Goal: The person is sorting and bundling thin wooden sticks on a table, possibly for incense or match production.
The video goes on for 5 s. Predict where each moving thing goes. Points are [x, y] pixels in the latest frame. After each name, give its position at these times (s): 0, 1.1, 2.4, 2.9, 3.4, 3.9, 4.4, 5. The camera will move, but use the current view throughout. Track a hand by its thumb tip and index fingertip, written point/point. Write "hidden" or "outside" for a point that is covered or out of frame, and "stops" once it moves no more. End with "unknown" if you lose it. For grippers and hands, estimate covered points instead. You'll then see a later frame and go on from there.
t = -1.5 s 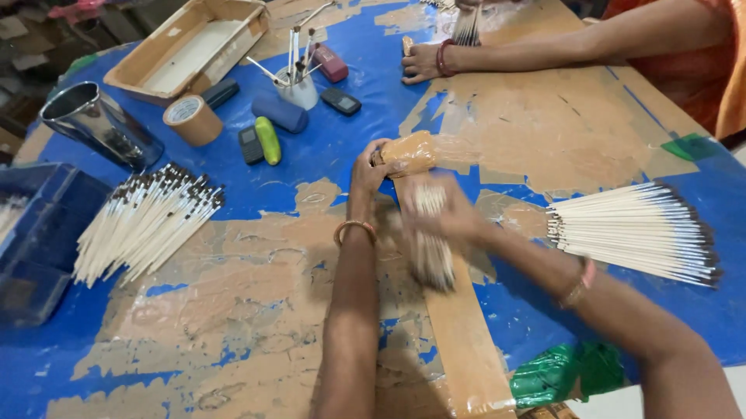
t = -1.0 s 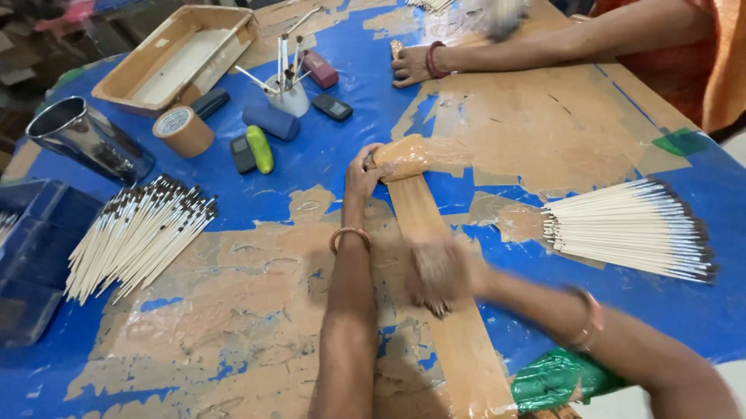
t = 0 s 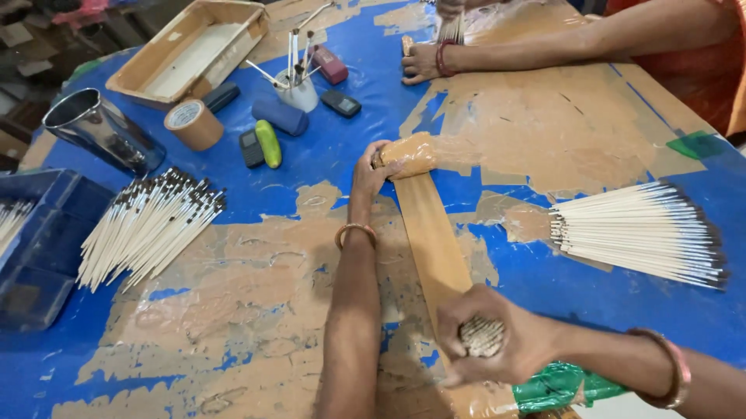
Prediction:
bundle of dark-tipped wooden sticks: [480, 338] [484, 338] [406, 203] [470, 361] [464, 226] [436, 187] [430, 270] [469, 364]
right hand: [451, 364]/[465, 344] [451, 360]/[462, 347] [371, 204]/[380, 197] [457, 361]/[451, 352] [421, 239]/[434, 228] [404, 189]/[416, 177] [420, 279]/[410, 245] [462, 382]/[445, 349]

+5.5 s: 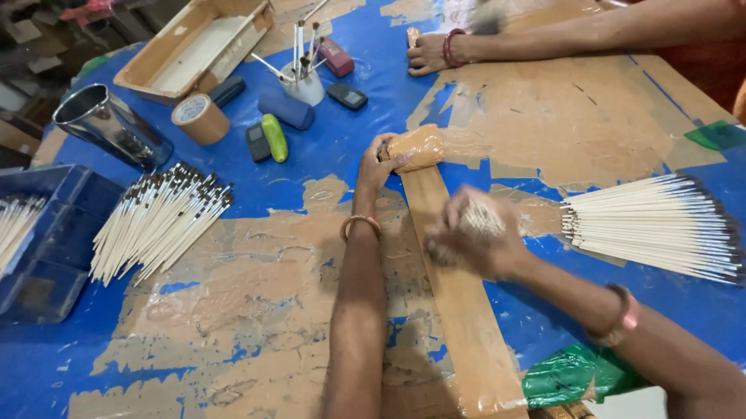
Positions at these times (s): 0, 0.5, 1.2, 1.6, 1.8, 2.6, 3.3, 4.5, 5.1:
bundle of dark-tipped wooden sticks: [473, 225] [426, 169] [409, 167] [456, 355] [454, 291] [512, 405] [477, 173] [304, 290] [309, 285]
rolled wad of brown tape: [414, 149] [401, 147] [388, 148] [413, 148] [411, 146] [420, 149] [418, 147] [436, 201] [444, 267]
left hand: [411, 154]/[400, 137] [406, 158]/[399, 138] [397, 145]/[394, 136] [408, 155]/[396, 137] [408, 154]/[397, 135] [416, 155]/[404, 138] [409, 161]/[402, 140] [430, 224]/[440, 193] [442, 328]/[431, 313]
right hand: [430, 241]/[445, 235] [398, 173]/[412, 161] [378, 171]/[383, 155] [463, 385]/[446, 361] [436, 296]/[419, 265] outside/[488, 412] [438, 195]/[429, 175] [297, 327]/[266, 291] [415, 268]/[415, 235]

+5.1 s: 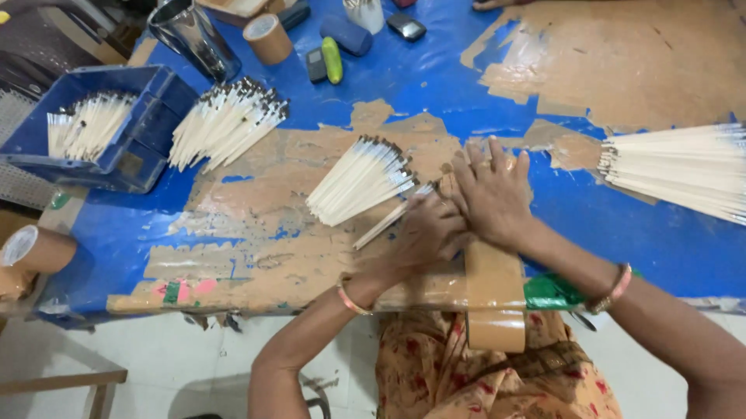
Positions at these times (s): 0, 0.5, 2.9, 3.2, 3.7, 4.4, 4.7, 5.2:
bundle of dark-tipped wooden sticks: [678, 166] [678, 166] [678, 166] [687, 145] [683, 141] [460, 82] [455, 80] [418, 131]
rolled wad of brown tape: [484, 189] [505, 254] [477, 101] [475, 100] [477, 101] [456, 103] [457, 99] [473, 101]
left hand: [474, 239]/[466, 227] [508, 263]/[502, 227] [484, 115]/[475, 86] [483, 115]/[472, 84] [480, 118]/[473, 87] [473, 118]/[464, 91] [472, 111]/[462, 88] [473, 111]/[467, 86]
right hand: [456, 189]/[460, 161] [487, 342]/[497, 305] [581, 372]/[561, 349] [653, 228]/[657, 141] [642, 184]/[649, 165] [449, 87]/[466, 71] [447, 77]/[468, 73] [492, 235]/[512, 236]

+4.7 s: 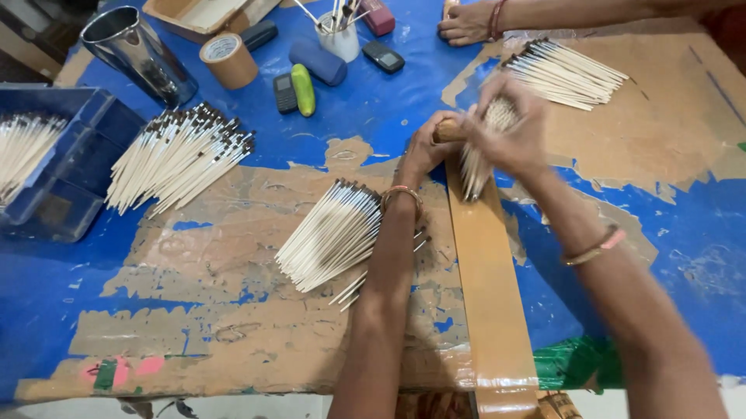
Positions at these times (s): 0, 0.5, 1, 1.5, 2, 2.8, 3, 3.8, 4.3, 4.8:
bundle of dark-tipped wooden sticks: [486, 145] [547, 322] [470, 167] [504, 246] [505, 229] [470, 169] [515, 333] [517, 250] [486, 157] [615, 185]
rolled wad of brown tape: [450, 130] [467, 134] [448, 131] [469, 135] [467, 137] [447, 137] [467, 133] [464, 133] [450, 133] [464, 136]
right hand: [452, 118]/[476, 116] [514, 316]/[537, 319] [441, 154]/[465, 150] [487, 235]/[507, 233] [475, 224]/[493, 223] [439, 162]/[461, 153] [513, 365]/[517, 348] [491, 259]/[502, 230] [454, 172]/[465, 155] [537, 206]/[550, 180]

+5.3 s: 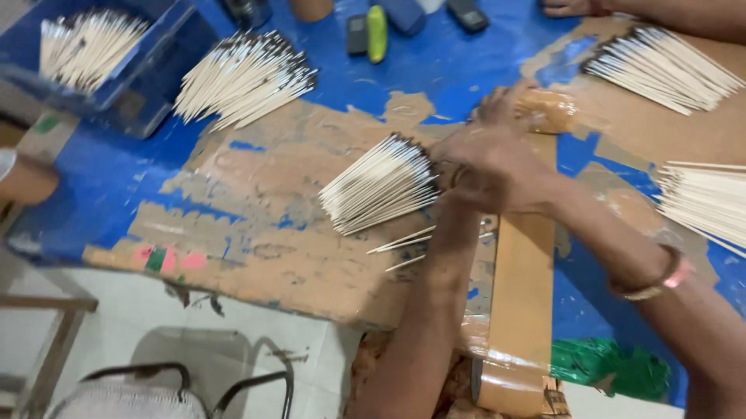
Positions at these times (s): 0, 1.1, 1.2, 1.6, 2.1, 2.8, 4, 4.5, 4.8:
bundle of dark-tipped wooden sticks: [379, 185] [395, 200] [394, 197] [388, 180] [539, 133] [560, 139] [600, 340] [585, 183] [579, 122]
rolled wad of brown tape: [543, 112] [558, 105] [558, 105] [551, 105] [541, 107] [528, 109] [550, 107] [548, 109] [535, 104]
left hand: [539, 120]/[530, 85] [557, 117]/[537, 82] [555, 115]/[536, 82] [546, 114]/[529, 81] [536, 105]/[531, 94] [542, 121]/[530, 94] [548, 121]/[534, 89] [549, 123]/[535, 90] [552, 118]/[535, 90]
right hand: [451, 202]/[441, 158] [432, 237]/[367, 188] [424, 225]/[368, 190] [380, 196]/[362, 182] [499, 146]/[519, 106] [535, 114]/[561, 112] [552, 350]/[574, 348] [561, 167]/[581, 157] [558, 89]/[579, 85]

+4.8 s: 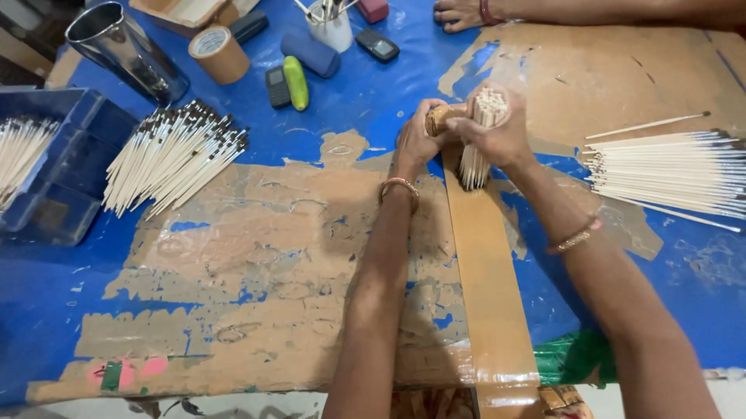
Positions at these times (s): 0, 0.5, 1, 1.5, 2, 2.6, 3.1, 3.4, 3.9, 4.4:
bundle of dark-tipped wooden sticks: [481, 137] [560, 341] [465, 150] [531, 341] [471, 115] [576, 362] [473, 229] [459, 161] [549, 341] [484, 135]
rolled wad of brown tape: [445, 120] [456, 122] [440, 120] [462, 119] [436, 125] [462, 121] [459, 122] [461, 119] [461, 122] [448, 114]
right hand: [454, 112]/[471, 105] [523, 354]/[527, 349] [436, 155]/[449, 137] [502, 363]/[512, 363] [437, 124]/[450, 115] [545, 398]/[542, 376] [463, 237]/[449, 205] [433, 175]/[444, 166] [563, 285]/[551, 306] [451, 114]/[466, 116]

